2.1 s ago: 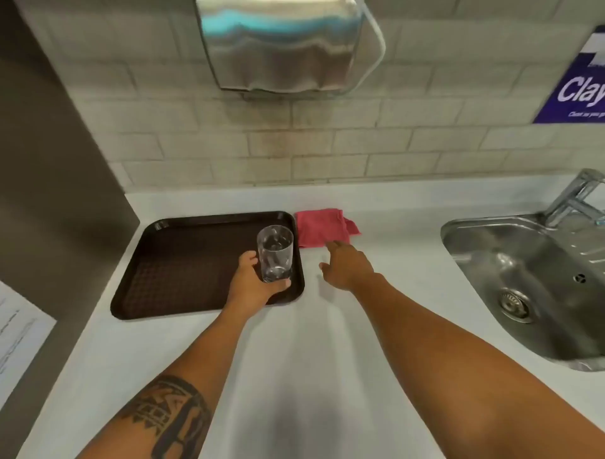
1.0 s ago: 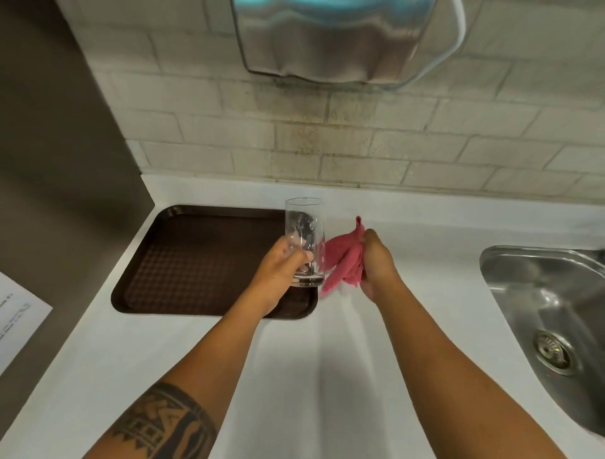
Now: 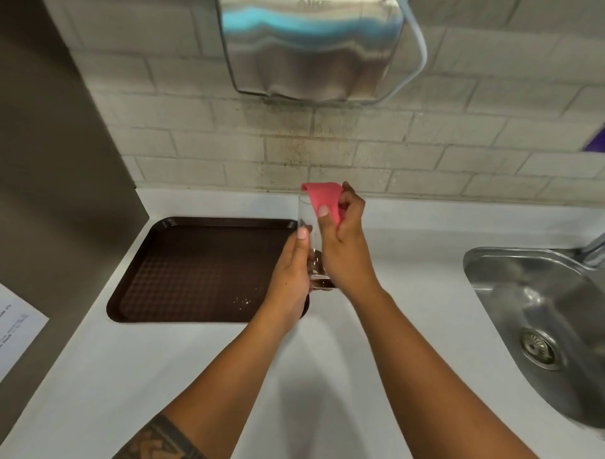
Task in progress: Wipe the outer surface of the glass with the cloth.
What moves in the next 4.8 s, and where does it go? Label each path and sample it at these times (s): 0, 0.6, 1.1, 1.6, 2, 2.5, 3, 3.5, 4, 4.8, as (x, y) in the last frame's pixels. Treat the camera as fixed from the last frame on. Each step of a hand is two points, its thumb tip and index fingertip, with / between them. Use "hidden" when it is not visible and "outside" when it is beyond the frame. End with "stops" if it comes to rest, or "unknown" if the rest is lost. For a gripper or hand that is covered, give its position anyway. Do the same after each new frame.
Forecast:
clear drinking glass: (320, 241) (324, 239) (322, 230) (330, 234) (326, 230) (336, 228) (334, 228) (323, 214) (332, 218) (324, 210)
pink cloth: (325, 202) (320, 252) (327, 234) (343, 186) (343, 239) (348, 235) (344, 216) (331, 245) (354, 181) (333, 224)
left hand: (301, 229)/(316, 226) (316, 229)/(334, 236) (300, 213)/(318, 223) (311, 218)/(334, 223) (305, 221)/(331, 228) (315, 213)/(326, 217) (317, 205)/(336, 210) (297, 193)/(321, 210) (304, 195)/(344, 218) (301, 192)/(333, 209)
right hand: (321, 207)/(332, 192) (314, 266)/(311, 249) (324, 243)/(335, 228) (336, 190)/(356, 176) (338, 235)/(344, 212) (324, 243)/(361, 207) (341, 226)/(357, 182) (322, 263)/(340, 216) (356, 185)/(356, 161) (333, 219)/(351, 179)

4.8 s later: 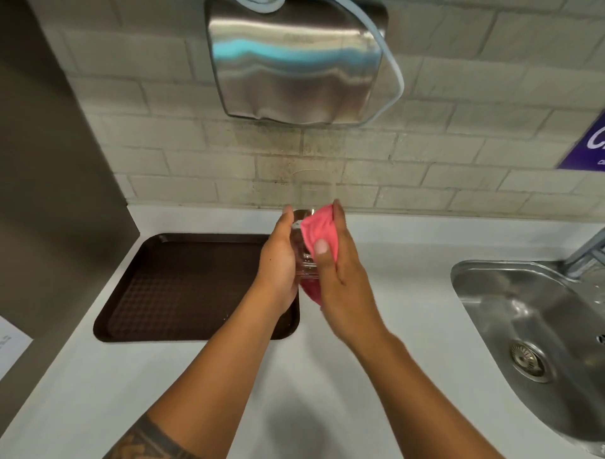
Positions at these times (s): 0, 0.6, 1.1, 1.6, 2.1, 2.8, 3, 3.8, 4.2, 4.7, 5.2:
clear drinking glass: (312, 227) (322, 234) (323, 238) (318, 241) (329, 249) (330, 250) (320, 235) (327, 232) (322, 226) (328, 234) (329, 238)
pink cloth: (320, 241) (328, 255) (319, 255) (328, 260) (341, 208) (335, 202) (335, 240) (343, 254) (335, 269) (348, 242) (342, 211)
left hand: (289, 210)/(321, 226) (294, 216)/(307, 217) (317, 219)/(327, 218) (295, 209)/(325, 222) (309, 208)/(346, 221) (311, 209)/(341, 209) (294, 203)/(325, 213) (300, 212)/(320, 213) (295, 209)/(324, 223) (300, 211)/(330, 218) (310, 214)/(335, 209)
right hand: (318, 237)/(335, 198) (305, 271)/(345, 216) (313, 272)/(313, 221) (323, 264)/(342, 221) (344, 198)/(365, 163) (332, 193)/(356, 154) (336, 221)/(356, 192) (320, 253)/(350, 217) (311, 290)/(330, 237) (341, 229)/(364, 189) (326, 213)/(349, 163)

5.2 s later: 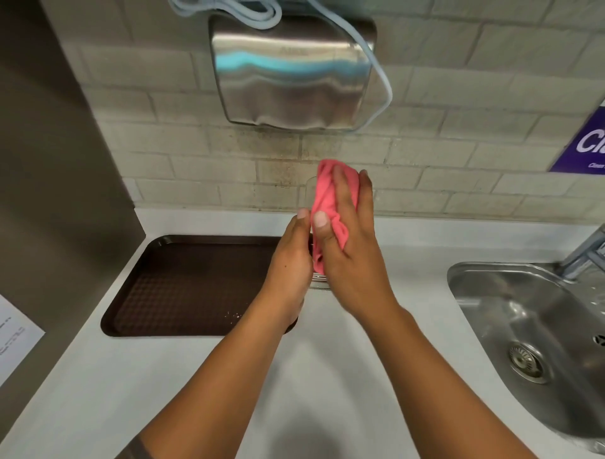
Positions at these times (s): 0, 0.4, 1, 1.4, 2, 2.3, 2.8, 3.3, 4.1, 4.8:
clear drinking glass: (323, 235) (317, 227) (323, 232) (319, 226) (318, 226) (322, 229) (316, 221) (322, 235) (323, 236) (326, 228)
pink cloth: (333, 208) (320, 264) (346, 236) (336, 261) (333, 261) (332, 222) (332, 272) (338, 205) (337, 204) (345, 257)
left hand: (305, 212)/(329, 208) (293, 205)/(322, 220) (302, 212)/(333, 221) (290, 209)/(318, 217) (300, 203)/(315, 204) (312, 208)/(333, 212) (288, 199)/(310, 196) (308, 203)/(330, 202) (304, 206)/(330, 206) (296, 209)/(313, 210)
right hand: (318, 209)/(339, 164) (307, 272)/(332, 223) (332, 222)/(352, 191) (306, 259)/(355, 213) (320, 274)/(335, 225) (310, 232)/(324, 183) (315, 273)/(344, 225) (324, 192)/(346, 153) (324, 188)/(345, 153) (310, 260)/(351, 218)

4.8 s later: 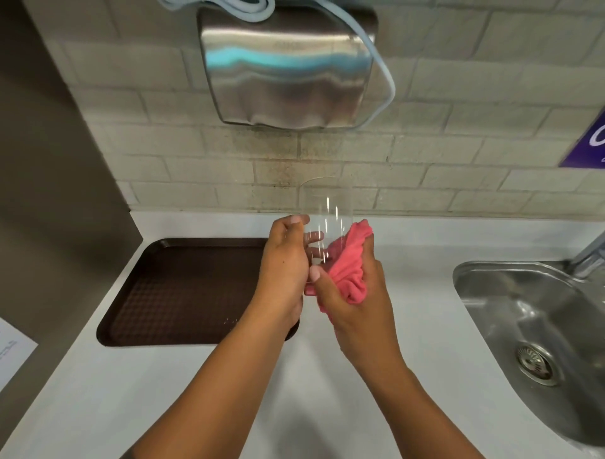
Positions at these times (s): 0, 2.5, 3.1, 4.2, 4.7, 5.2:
clear drinking glass: (326, 234) (322, 239) hidden (321, 254) (318, 250) (314, 246)
pink cloth: (347, 266) (345, 279) hidden (342, 226) (343, 247) (344, 267)

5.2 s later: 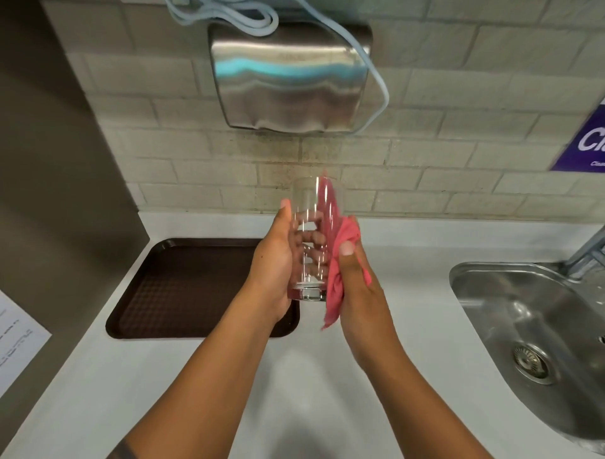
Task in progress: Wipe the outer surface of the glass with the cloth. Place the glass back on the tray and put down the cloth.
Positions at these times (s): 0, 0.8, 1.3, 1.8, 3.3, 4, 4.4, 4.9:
clear drinking glass: (314, 239) (325, 237) (326, 231) (320, 234) (314, 210) (279, 273) stops
pink cloth: (341, 257) (348, 266) (350, 213) (329, 226) (346, 273) (350, 271) (325, 277) (344, 288)
left hand: (286, 195)/(329, 219) (311, 210)/(328, 218) (307, 199)/(327, 203) (297, 210)/(336, 219) (327, 209)/(299, 181) (295, 283)/(272, 250) (294, 291)/(273, 263) (316, 283)/(311, 297)
right hand: (345, 241)/(329, 221) (330, 265)/(320, 246) (336, 204)/(364, 167) (295, 258)/(309, 204) (344, 230)/(330, 244) (352, 258)/(345, 252) (328, 266)/(321, 258) (361, 285)/(342, 263)

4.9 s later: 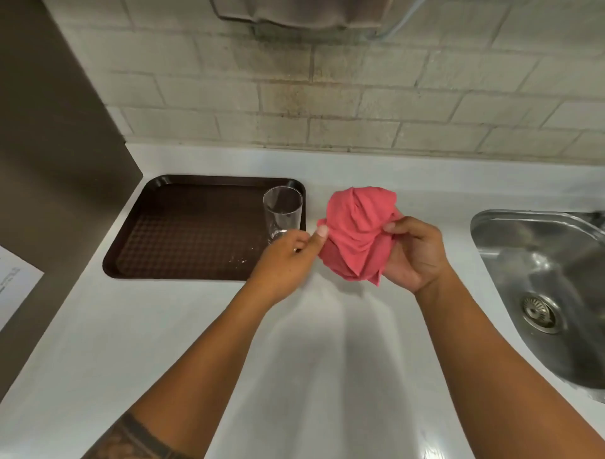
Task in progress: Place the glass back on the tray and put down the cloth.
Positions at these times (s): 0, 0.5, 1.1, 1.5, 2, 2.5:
pink cloth: (358, 233) (360, 232) (348, 266) (341, 253) (336, 213) (332, 195)
left hand: (327, 226)/(320, 242) (349, 219)/(343, 202) (345, 287)/(337, 250) (337, 276)/(325, 246) (327, 233)/(320, 211) (325, 209)/(315, 189)
right hand: (378, 231)/(357, 205) (380, 219)/(369, 208) (373, 261)/(372, 248) (335, 286)/(348, 255) (329, 246)/(344, 213) (333, 221)/(340, 192)

